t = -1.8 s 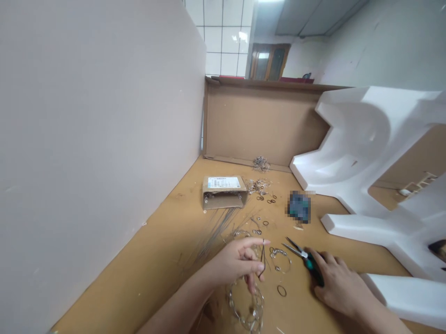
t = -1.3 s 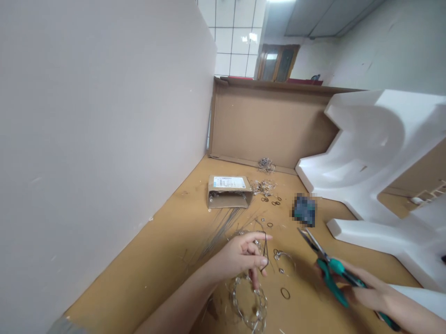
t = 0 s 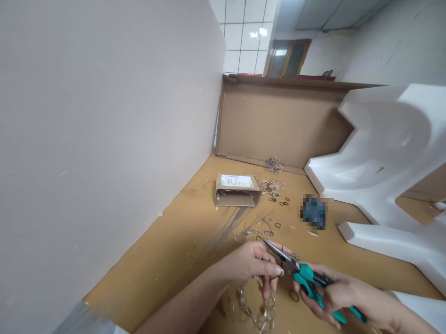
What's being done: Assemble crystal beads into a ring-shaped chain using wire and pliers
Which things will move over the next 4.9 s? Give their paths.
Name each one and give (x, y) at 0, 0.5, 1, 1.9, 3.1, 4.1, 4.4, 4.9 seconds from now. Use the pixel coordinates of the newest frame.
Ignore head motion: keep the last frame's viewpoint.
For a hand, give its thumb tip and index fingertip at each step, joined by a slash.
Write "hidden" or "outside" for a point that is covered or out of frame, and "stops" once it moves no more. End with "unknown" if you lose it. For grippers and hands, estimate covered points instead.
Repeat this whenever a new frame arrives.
green-handled needle-nose pliers: (300, 273) (305, 265) (323, 272) (351, 286) (337, 273) (292, 283) (290, 280) (286, 272)
black elastic band: (282, 258) (278, 252) (275, 247) (280, 250) stops
black elastic band: (294, 296) (294, 296) (294, 296) hidden (278, 245) (266, 232) (267, 234) (273, 240)
left hand: (282, 273)/(294, 258) (281, 265)/(283, 243) (274, 251)/(273, 239) (288, 301)/(290, 305) (283, 250)/(275, 244) (267, 228)/(265, 236) (269, 231)/(264, 235) (278, 247)/(266, 231)
right hand: (330, 312)/(298, 292) (326, 296)/(300, 281) (334, 291)/(326, 280) (363, 310)/(356, 304) (342, 292)/(324, 275) (313, 322)/(286, 298) (308, 316)/(279, 291) (290, 308)/(271, 277)

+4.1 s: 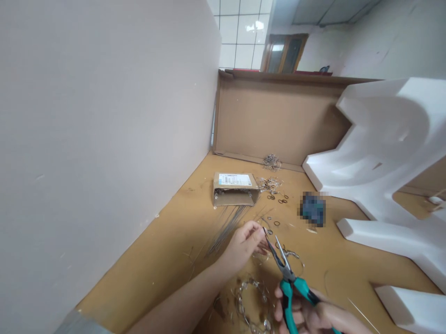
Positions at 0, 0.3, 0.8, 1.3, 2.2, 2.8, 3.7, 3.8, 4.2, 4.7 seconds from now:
green-handled needle-nose pliers: (292, 284) (290, 280) (286, 272) (287, 272) (301, 269) (318, 268) (340, 290) stops
crystal bead wire ring: (255, 306) (255, 306) (255, 306) (255, 306) (255, 306) (255, 306) (255, 306) (255, 306) (257, 309) (257, 291)
black elastic band: (265, 232) (266, 234) (273, 240) (273, 246) (265, 235) (260, 229) (272, 254) (273, 249) (283, 252) (279, 250)
left hand: (266, 228)/(264, 236) (268, 231)/(264, 235) (278, 248)/(266, 231) (278, 253)/(268, 235) (263, 233)/(266, 231) (265, 233)/(262, 228) (281, 252)/(268, 246) (284, 252)/(269, 245) (261, 304)/(258, 278) (248, 260)/(251, 262)
right hand: (314, 323)/(287, 299) (309, 317)/(279, 291) (290, 309)/(270, 277) (286, 301)/(269, 274) (303, 295)/(287, 282) (322, 279)/(322, 266) (276, 253)/(272, 246) (274, 251)/(273, 245) (289, 247)/(286, 246) (282, 255)/(277, 253)

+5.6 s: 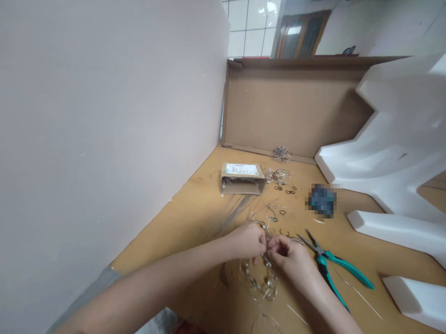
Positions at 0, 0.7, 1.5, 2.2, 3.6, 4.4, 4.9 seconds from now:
crystal bead wire ring: (259, 276) (262, 278) (264, 278) (261, 272) (267, 278) (270, 280) (269, 275)
left hand: (260, 250)/(264, 256) (258, 244)/(261, 253) (258, 247)/(260, 248) (262, 241)/(261, 242) (265, 244)/(268, 243) (264, 247)/(265, 246) (264, 250)/(264, 247)

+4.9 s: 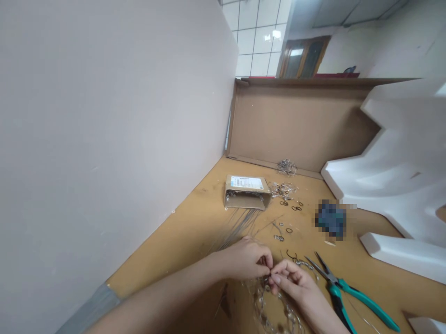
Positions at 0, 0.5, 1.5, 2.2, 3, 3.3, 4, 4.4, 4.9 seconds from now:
crystal bead wire ring: (277, 306) (278, 311) (277, 301) (279, 299) (281, 297) (287, 308) (274, 290) (273, 290) (271, 287)
black elastic band: (269, 276) (270, 283) (274, 268) (265, 262) (278, 272) (278, 276) (277, 272) (276, 272) (277, 268)
left hand: (270, 275)/(271, 271) (266, 277)/(266, 280) (271, 266)/(280, 259) (249, 241)/(250, 248) (256, 255)/(255, 257) (273, 273)/(276, 278) (281, 274)/(278, 272) (282, 269)/(278, 269) (281, 266)/(279, 267)
right hand: (273, 274)/(272, 279) (272, 270)/(273, 276) (279, 270)/(281, 277) (283, 282)/(285, 291) (306, 281)/(313, 290) (281, 278)/(285, 283) (272, 282)/(278, 281) (275, 274)/(277, 274) (275, 267)/(276, 274)

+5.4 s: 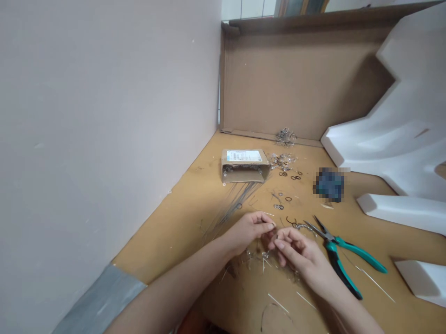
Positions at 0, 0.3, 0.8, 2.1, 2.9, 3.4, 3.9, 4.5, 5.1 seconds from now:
crystal bead wire ring: (268, 254) (282, 257) (279, 257) (287, 261) (288, 265) (289, 274) (291, 273) (290, 270) (294, 266)
black elastic band: (275, 234) (279, 233) (279, 226) (280, 246) (276, 246) (271, 255) (276, 248) (278, 237) (281, 239)
left hand: (278, 225)/(272, 227) (276, 230)/(278, 233) (271, 223)/(271, 223) (275, 241)/(279, 243) (271, 242)/(278, 245) (266, 236)/(267, 239) (279, 238)/(278, 241) (279, 242)/(274, 246) (274, 248)/(272, 254)
right hand: (278, 237)/(277, 243) (278, 231)/(277, 239) (280, 231)/(274, 235) (290, 244)/(288, 246) (283, 248)/(277, 252) (278, 249)/(279, 254) (274, 246)/(275, 253) (278, 236)/(277, 243) (281, 235)/(281, 239)

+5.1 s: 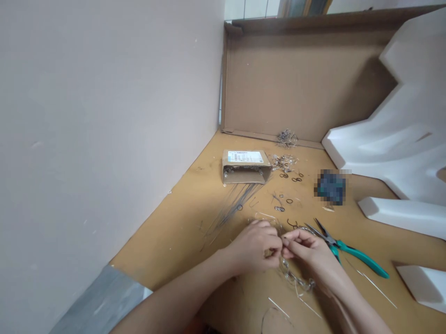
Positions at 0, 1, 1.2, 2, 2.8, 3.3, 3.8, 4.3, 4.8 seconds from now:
crystal bead wire ring: (295, 270) (292, 267) (288, 264) (288, 259) (295, 264) (297, 261) (293, 261) (291, 273) (291, 273)
left hand: (275, 251)/(273, 257) (279, 248)/(281, 247) (275, 247)/(277, 248) (277, 236)/(282, 238) (264, 233)/(265, 232) (259, 252)/(256, 256) (278, 267)/(272, 270) (267, 254)/(267, 261) (263, 254)/(267, 260)
right hand: (282, 238)/(282, 242) (285, 249)/(291, 250) (284, 245)/(289, 247) (288, 238)/(285, 242) (302, 251)/(300, 252) (298, 278)/(289, 271) (285, 276)/(275, 264) (301, 259)/(292, 252) (284, 221)/(285, 213)

